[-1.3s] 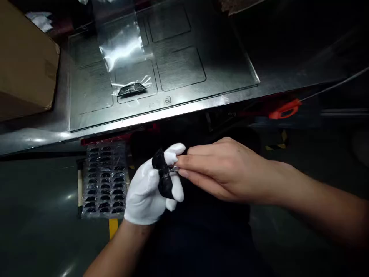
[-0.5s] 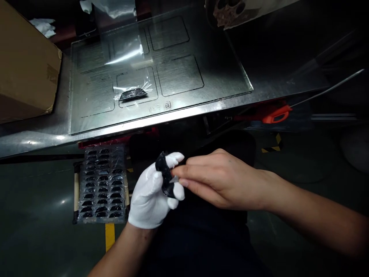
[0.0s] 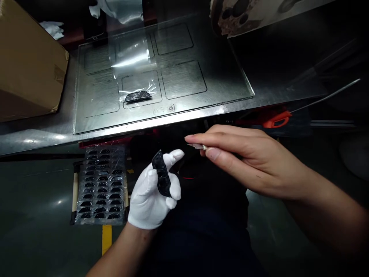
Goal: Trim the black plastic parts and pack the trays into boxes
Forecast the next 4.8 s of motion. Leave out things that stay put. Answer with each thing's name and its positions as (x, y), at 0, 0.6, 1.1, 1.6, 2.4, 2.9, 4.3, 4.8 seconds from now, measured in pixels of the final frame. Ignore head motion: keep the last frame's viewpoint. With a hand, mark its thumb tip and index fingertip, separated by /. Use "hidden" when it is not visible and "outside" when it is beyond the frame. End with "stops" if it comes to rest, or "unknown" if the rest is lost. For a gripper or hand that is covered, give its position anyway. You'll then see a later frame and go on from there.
black plastic part: (161, 173) (171, 178) (172, 177) (171, 178) (148, 169) (149, 168) hidden hidden
white utility knife: (202, 147) (181, 159) (217, 137) (222, 129) (177, 167) (177, 169) (249, 69) (249, 69)
orange air blow gun: (277, 120) (277, 120) (277, 120) (277, 120) (277, 120) (277, 120) (268, 116) (225, 171)
left hand: (152, 166)/(172, 156) (172, 174)/(182, 163) (173, 169)/(186, 169) (169, 170)/(179, 171) (142, 167)/(150, 154) (147, 169)/(151, 156) unknown
right hand: (211, 155)/(186, 139) (188, 159)/(179, 154) (190, 155)/(187, 158) (196, 158)/(198, 163) (181, 172)/(180, 168) (180, 174)/(190, 175) (261, 116)/(254, 114) (228, 179)/(232, 177)

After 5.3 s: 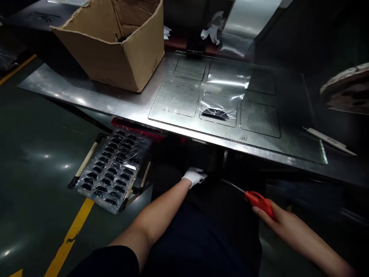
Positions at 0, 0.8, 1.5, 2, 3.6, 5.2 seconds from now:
black plastic part: hidden (208, 177) (226, 162) (224, 150) (216, 103) (216, 103)
white utility knife: (329, 141) (329, 141) (329, 141) (329, 141) (313, 137) (278, 128)
orange air blow gun: (285, 216) outside (332, 194) stops
left hand: (207, 174)/(204, 171) (222, 184)/(219, 171) (242, 166)/(237, 150) (226, 151)/(224, 134) (202, 91)/(201, 84) (221, 111)/(220, 115)

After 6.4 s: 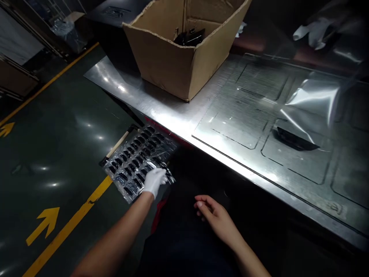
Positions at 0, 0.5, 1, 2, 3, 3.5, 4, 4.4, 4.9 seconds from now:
clear plastic film strip: (314, 100) (314, 100) (314, 100) (326, 103) hidden hidden (300, 124) stops
right hand: (198, 201)/(194, 199) (210, 205)/(205, 205) (220, 209)/(214, 207) (227, 215)/(219, 210) unknown

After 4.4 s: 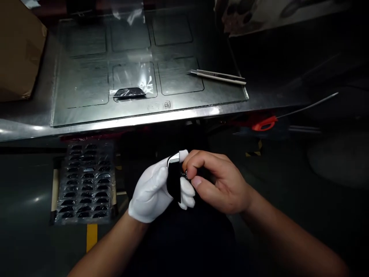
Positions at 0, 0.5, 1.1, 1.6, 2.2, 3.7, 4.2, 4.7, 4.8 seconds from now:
black plastic part: (174, 178) (187, 168) (177, 167) (173, 164) (172, 166) hidden (141, 171) (166, 170) (168, 172)
white utility knife: (218, 76) (218, 76) (218, 76) (218, 76) (218, 76) (218, 76) (206, 77) (173, 163) (171, 164)
small black plastic sprue: (186, 174) (194, 170) (185, 167) (182, 166) hidden hidden hidden hidden hidden
left hand: (164, 166)/(185, 154) (168, 162)/(189, 150) (163, 159)/(183, 152) (157, 157)/(181, 152) (166, 170)/(175, 155) unknown
right hand: (193, 181)/(191, 180) (198, 171)/(193, 162) (188, 163)/(184, 171) (186, 164)/(181, 168) (185, 173)/(176, 164) unknown

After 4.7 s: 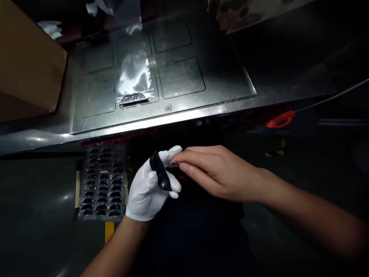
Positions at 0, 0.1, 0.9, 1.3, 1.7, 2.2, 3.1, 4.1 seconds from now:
black plastic part: (160, 172) (161, 173) (156, 173) (152, 173) (161, 175) (165, 174) (158, 170) (153, 161)
white utility knife: (175, 165) (173, 166) (169, 183) (180, 160) (170, 159) (176, 155) (173, 168) (176, 167)
left hand: (157, 170)/(169, 153) (157, 171)/(170, 154) (152, 172)/(166, 158) (148, 170)/(166, 158) (163, 175)/(171, 162) (167, 172)/(176, 163) (159, 168)/(167, 153) (149, 157)/(157, 152)
right hand: (183, 170)/(167, 166) (180, 170)/(166, 165) (176, 185)/(163, 180) (183, 167)/(164, 157) (177, 163)/(164, 156) (183, 158)/(174, 151) (178, 171)/(176, 168) (180, 168)/(181, 166)

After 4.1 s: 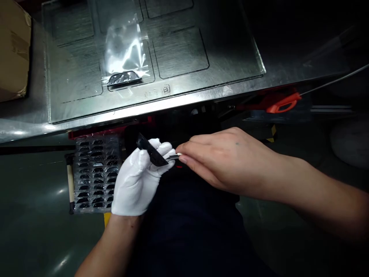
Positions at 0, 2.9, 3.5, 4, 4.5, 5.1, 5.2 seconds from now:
black plastic part: (152, 151) (175, 146) (175, 145) (143, 146) (118, 96) (126, 65) (126, 65)
white utility knife: (176, 156) (237, 38) (237, 38) (237, 38) (237, 38) (237, 38) (233, 36)
orange air blow gun: (283, 103) hidden outside (287, 95) (287, 95) hidden hidden
left hand: (147, 146)/(156, 141) (178, 147)/(176, 142) (180, 146)/(178, 142) (139, 148)/(139, 137) (113, 129)/(119, 110) (93, 117)/(113, 117) (77, 113)/(91, 108)

